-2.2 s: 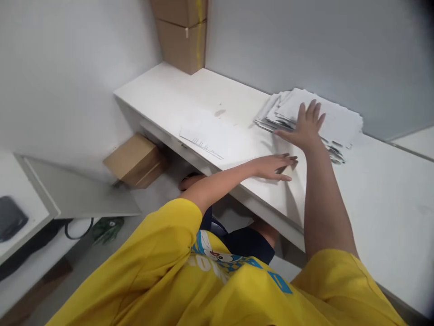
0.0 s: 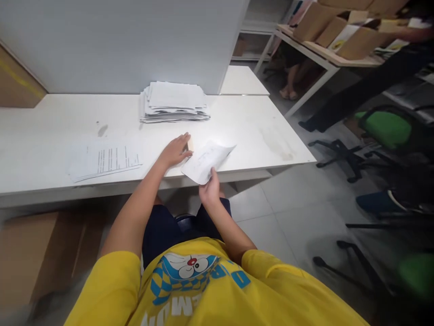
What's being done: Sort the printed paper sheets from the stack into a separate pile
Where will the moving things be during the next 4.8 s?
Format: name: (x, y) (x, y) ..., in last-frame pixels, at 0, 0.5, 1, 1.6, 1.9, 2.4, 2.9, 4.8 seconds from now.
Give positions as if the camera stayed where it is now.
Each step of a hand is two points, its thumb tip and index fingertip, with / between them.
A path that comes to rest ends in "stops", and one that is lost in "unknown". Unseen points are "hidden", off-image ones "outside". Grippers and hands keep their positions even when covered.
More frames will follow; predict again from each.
cream stapler: (189, 145) (192, 147) (192, 146) (196, 147) (196, 149) (196, 148) (195, 151) hidden
printed sheet with dark stripe: (207, 160) (206, 163) (205, 150) (210, 149) (212, 147) (213, 149) (247, 132) (177, 97)
double-sided printed form sheet: (108, 159) (108, 159) (108, 159) (108, 159) (108, 159) (108, 159) (108, 159) (199, 131)
left hand: (191, 151)/(190, 136) (189, 148)/(190, 138) (188, 148)/(190, 138) (192, 154)/(197, 144) (192, 153)/(197, 146) (183, 152)/(197, 147) (184, 153)/(195, 147) (184, 163)/(188, 155)
right hand: (212, 167)/(207, 161) (205, 169)/(203, 164) (198, 155)/(194, 154) (213, 157)/(209, 156) (218, 154)/(208, 152) (216, 154)/(208, 152) (236, 127)/(232, 120) (198, 159)/(193, 156)

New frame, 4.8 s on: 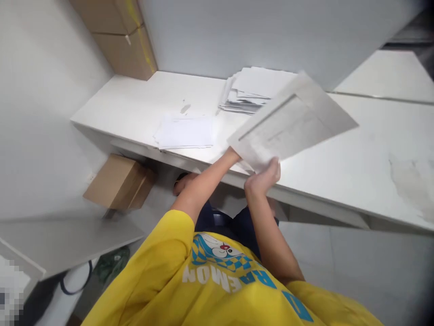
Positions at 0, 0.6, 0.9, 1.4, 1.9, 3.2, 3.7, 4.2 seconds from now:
double-sided printed form sheet: (292, 122) (284, 166) (290, 175) (282, 173) (285, 170) (285, 169) (289, 158) (291, 155)
left hand: (245, 154)/(252, 147) (265, 133)/(269, 128) (259, 126)/(264, 130) (259, 123)/(261, 130) (260, 124)/(260, 131) (259, 128)/(257, 136) (264, 146)/(270, 144) (255, 148)/(263, 147)
right hand: (271, 155)/(265, 150) (280, 182)/(283, 179) (274, 187)/(278, 184) (268, 181)/(275, 176) (271, 173)/(274, 169) (266, 176)/(272, 174) (272, 158)/(271, 151) (271, 163)/(269, 160)

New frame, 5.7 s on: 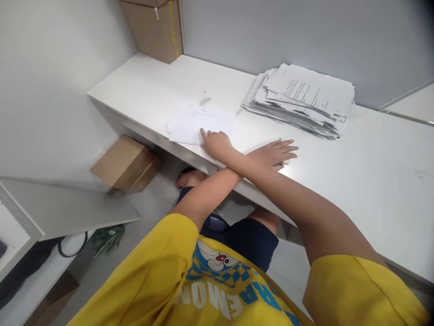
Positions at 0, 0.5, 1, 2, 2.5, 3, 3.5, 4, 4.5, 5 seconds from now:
white paper sheet: (203, 124) (207, 125) (331, 170) (300, 184) (303, 183) (302, 181) (303, 175) (308, 175) (314, 122) (320, 81)
right hand: (204, 144)/(202, 130) (215, 137)/(216, 142) (304, 193)/(306, 202) (286, 201)/(288, 206) (288, 202)/(290, 209) (289, 197)/(292, 208) (296, 185)/(294, 195) (297, 185)/(299, 195) unknown

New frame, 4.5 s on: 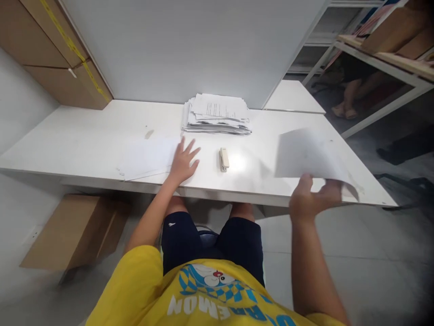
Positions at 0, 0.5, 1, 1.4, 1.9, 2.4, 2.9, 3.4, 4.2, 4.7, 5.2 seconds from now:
white paper sheet: (235, 132) (226, 106) (224, 106) (224, 106) (224, 106) (224, 106) (224, 106) (224, 106) (224, 106) hidden hidden
white paper sheet: (151, 158) (155, 154) (185, 170) (225, 186) (234, 186) (236, 184) (235, 176) (236, 177) (205, 37) (223, 102) (227, 106)
left hand: (200, 159)/(200, 147) (158, 165)/(160, 156) (181, 186)/(196, 172) (229, 201)/(239, 189) (224, 207)/(235, 188) (227, 203)/(232, 183) (233, 195)/(233, 175) (222, 194)/(229, 178) (170, 54)/(171, 29) (218, 109)/(217, 104) (218, 116)/(216, 111)

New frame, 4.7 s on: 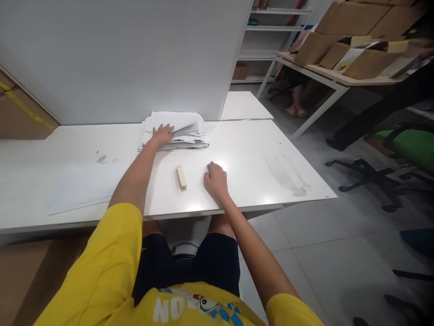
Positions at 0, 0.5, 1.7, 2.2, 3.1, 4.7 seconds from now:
white paper sheet: (83, 188) (83, 188) (110, 201) (178, 208) (189, 200) hidden
left hand: (174, 131)/(174, 126) (174, 138)/(174, 132) (135, 199)/(131, 184) (171, 223)/(182, 207) (193, 219)/(198, 199) unknown
right hand: (208, 173)/(206, 166) (213, 176)/(211, 168) (211, 178)/(210, 170) (211, 175)/(209, 168) (200, 189)/(189, 183) (225, 168)/(218, 165)

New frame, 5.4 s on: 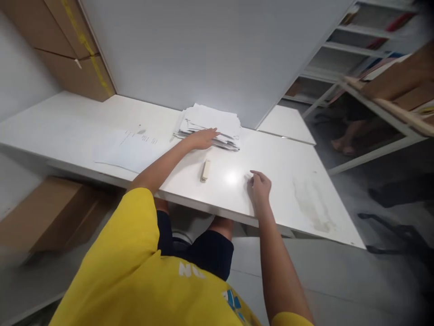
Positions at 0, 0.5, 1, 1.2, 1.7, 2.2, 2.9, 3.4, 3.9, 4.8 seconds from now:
white paper sheet: (128, 154) (135, 175) (154, 188) (144, 176) (183, 195) (201, 203) (198, 206) (196, 207) (196, 205) (197, 193)
white sheet with faint print: hidden hidden (129, 182) (120, 179) (142, 173) stops
left hand: (209, 142)/(216, 131) (146, 193)/(146, 180) (160, 193)/(170, 184) (145, 181)/(155, 172) (183, 204)/(194, 201) (200, 214)/(210, 207) (198, 217)/(210, 209) (198, 220)/(208, 211) (200, 217)/(207, 204) (202, 208)/(208, 193)
right hand: (255, 176)/(249, 172) (253, 178)/(248, 174) (253, 180)/(248, 175) (255, 179)/(249, 175) (256, 178)/(250, 173) (247, 177)/(241, 174) (216, 178)/(208, 171) (220, 184)/(209, 174) (212, 183)/(208, 173) (214, 181)/(204, 180)

